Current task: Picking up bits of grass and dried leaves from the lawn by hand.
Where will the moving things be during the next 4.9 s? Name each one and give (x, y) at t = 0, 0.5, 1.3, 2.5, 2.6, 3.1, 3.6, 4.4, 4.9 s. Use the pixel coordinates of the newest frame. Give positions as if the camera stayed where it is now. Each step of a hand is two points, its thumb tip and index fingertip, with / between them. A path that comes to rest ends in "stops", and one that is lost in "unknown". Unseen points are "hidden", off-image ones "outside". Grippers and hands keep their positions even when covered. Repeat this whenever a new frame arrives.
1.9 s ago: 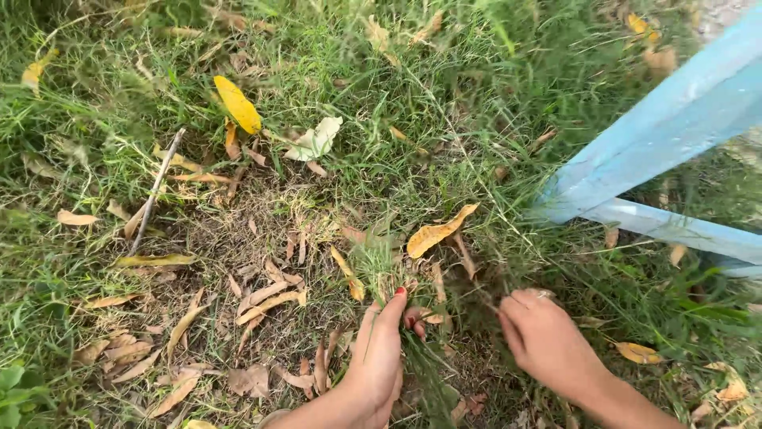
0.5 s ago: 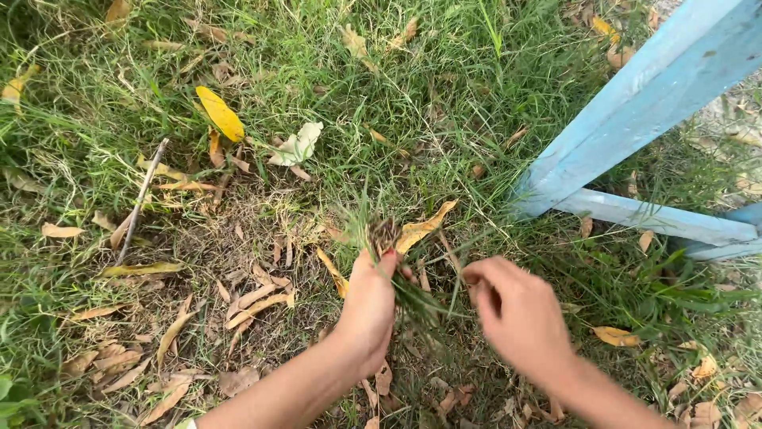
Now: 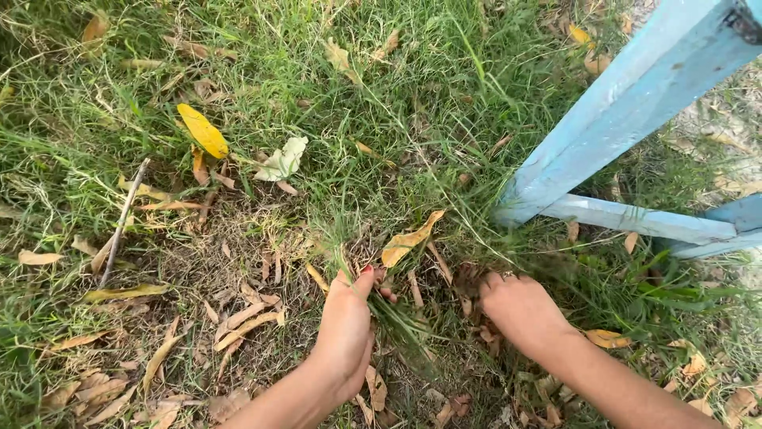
bunch of green grass: (367, 286) (361, 278) (310, 259) (325, 290) (328, 289) (570, 349) outside outside hidden
left hand: (369, 270)/(375, 273) (365, 268)/(366, 274) (317, 244)/(322, 257) (329, 269)/(328, 270) (335, 270)/(332, 275) (585, 362)/(562, 354) outside outside outside
right hand: (507, 306)/(499, 297) (502, 285)/(495, 275) (419, 297)/(419, 299) (440, 308)/(452, 323) (469, 318)/(474, 335) (566, 412)/(554, 407) outside outside outside

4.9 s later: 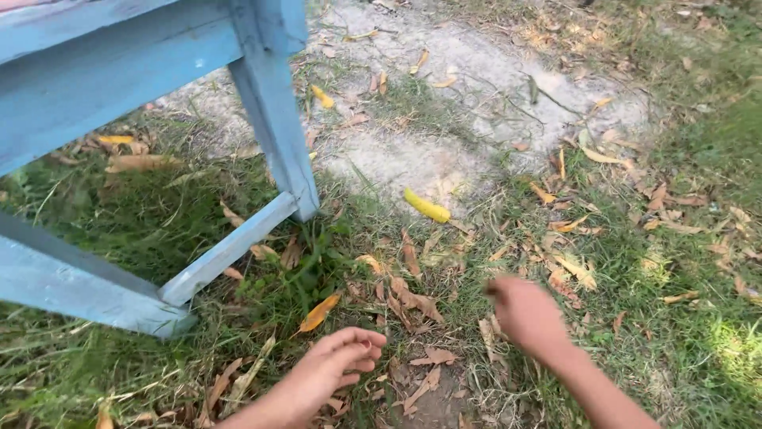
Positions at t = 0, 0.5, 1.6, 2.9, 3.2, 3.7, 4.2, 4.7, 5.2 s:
long brown dried leaf: (410, 254) (410, 254) (410, 254) (410, 254) (412, 253) (417, 252) (422, 250) (421, 235) (421, 235)
left hand: (361, 344)/(381, 345) (456, 318)/(458, 312) (439, 329)/(435, 325) (444, 272)/(442, 244) (434, 262)/(434, 261) (429, 295)/(435, 288) (417, 283)/(410, 291) (430, 297)/(446, 274) (444, 326)/(453, 308)
right hand: (496, 294)/(489, 292) (469, 312)/(470, 309) (455, 266)/(470, 260) (464, 273)/(458, 282) (487, 273)/(477, 269) (442, 261)/(431, 263) (435, 271)/(440, 262) (439, 303)/(435, 299) (447, 347)/(445, 345)

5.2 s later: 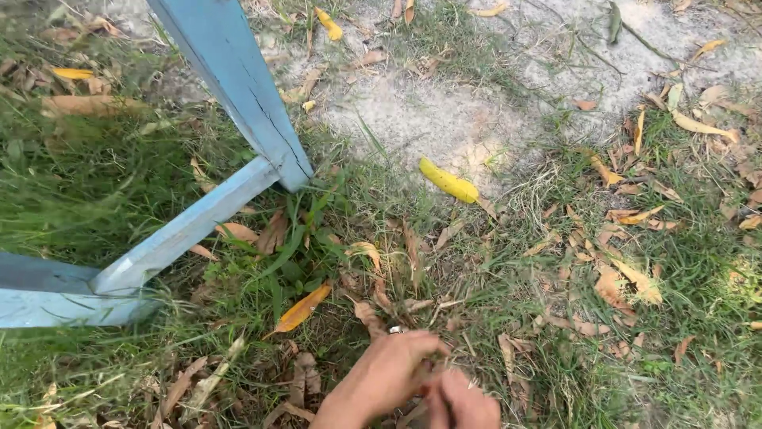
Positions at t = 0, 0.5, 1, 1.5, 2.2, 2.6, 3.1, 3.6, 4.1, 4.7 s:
left hand: (429, 376)/(445, 352) (403, 353)/(403, 326) (407, 352)/(414, 338) (422, 356)/(422, 349) (401, 328)/(404, 316) (398, 329)/(406, 316) (403, 325)/(410, 311) (398, 325)/(410, 310) (382, 318)/(398, 304) (394, 310)/(402, 304)
right hand: (436, 383)/(433, 380) (455, 335)/(438, 310) (434, 346)/(439, 342) (429, 364)/(416, 369) (441, 331)/(439, 312) (428, 339)/(435, 321) (429, 328)/(431, 321) (427, 338)/(429, 340) (419, 367)/(426, 382) (429, 337)/(438, 331)

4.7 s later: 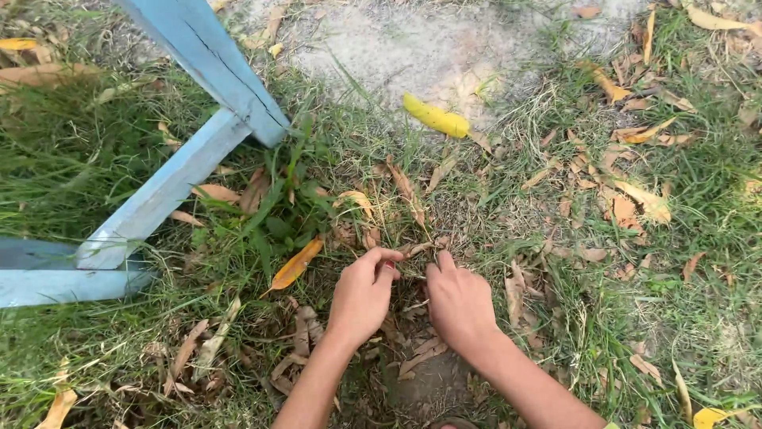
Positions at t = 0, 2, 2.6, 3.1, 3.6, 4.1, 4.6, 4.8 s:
long brown dried leaf: (406, 193) (406, 193) (406, 193) (406, 193) (406, 193) (406, 193) (403, 178) (425, 236)
left hand: (388, 265)/(397, 257) (558, 395)/(549, 394) (415, 262)/(419, 265) (421, 271)/(430, 274) (447, 213)/(462, 223) (435, 215)/(442, 233) (435, 227)/(441, 237) (434, 272)/(441, 280)
right hand: (428, 289)/(438, 282) (572, 340)/(599, 287) (529, 248)/(535, 214) (485, 250)/(484, 242) (459, 259)/(450, 246) (457, 197)/(444, 198) (435, 197)/(422, 193) (436, 228)/(422, 234)

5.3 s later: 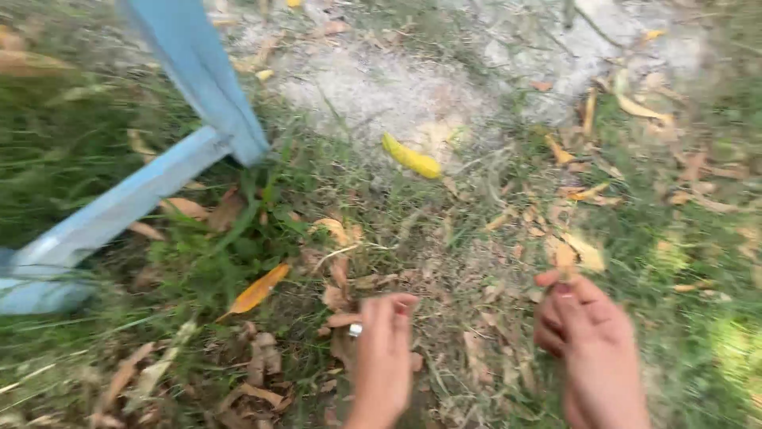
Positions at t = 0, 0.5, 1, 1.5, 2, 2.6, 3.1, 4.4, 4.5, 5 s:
left hand: (403, 311)/(413, 306) (368, 289)/(378, 288) (378, 299)/(381, 286) (356, 338)/(358, 333) (353, 314)/(356, 308) (353, 313)/(357, 311) (360, 306)/(363, 300) (354, 292)/(342, 268) (364, 303)/(345, 265) (314, 314)/(341, 326)
right hand: (558, 295)/(542, 287) (585, 357)/(588, 342) (551, 303)/(576, 266) (394, 315)/(377, 283) (383, 283)/(370, 265) (387, 283)/(376, 277) (479, 293)/(476, 293) (382, 335)/(360, 304) (387, 344)/(365, 308) (386, 331)/(366, 302)

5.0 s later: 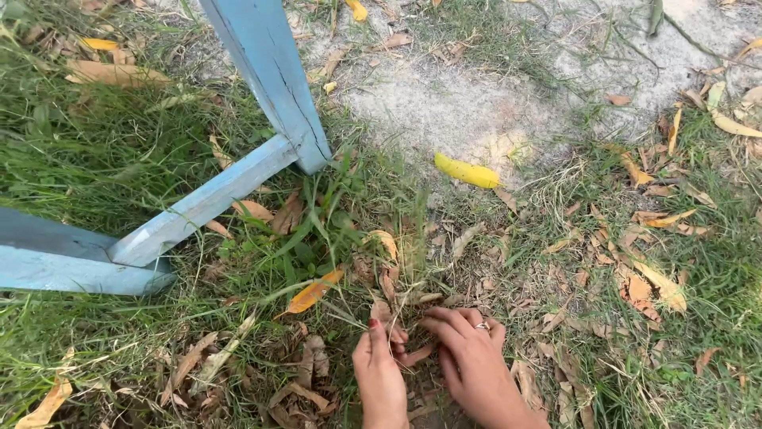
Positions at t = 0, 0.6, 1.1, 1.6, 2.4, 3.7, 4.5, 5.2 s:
wisp of pale grass stems: (371, 322) (385, 319) (391, 271) (380, 278) (398, 292) (443, 337) (536, 277) hidden
left hand: (372, 323)/(397, 339) (392, 327)/(408, 354) (394, 271)/(403, 309) (385, 277)/(399, 312) (399, 288)/(412, 317) (435, 316)/(444, 341) (533, 316)/(541, 303) (510, 337)/(516, 334)
right hand: (444, 351)/(425, 318) (427, 344)/(439, 347) (450, 312)/(446, 293) (444, 287)/(431, 273) (460, 339)/(453, 325) (464, 351)/(446, 344) (535, 289)/(513, 281) (601, 406)/(616, 416)

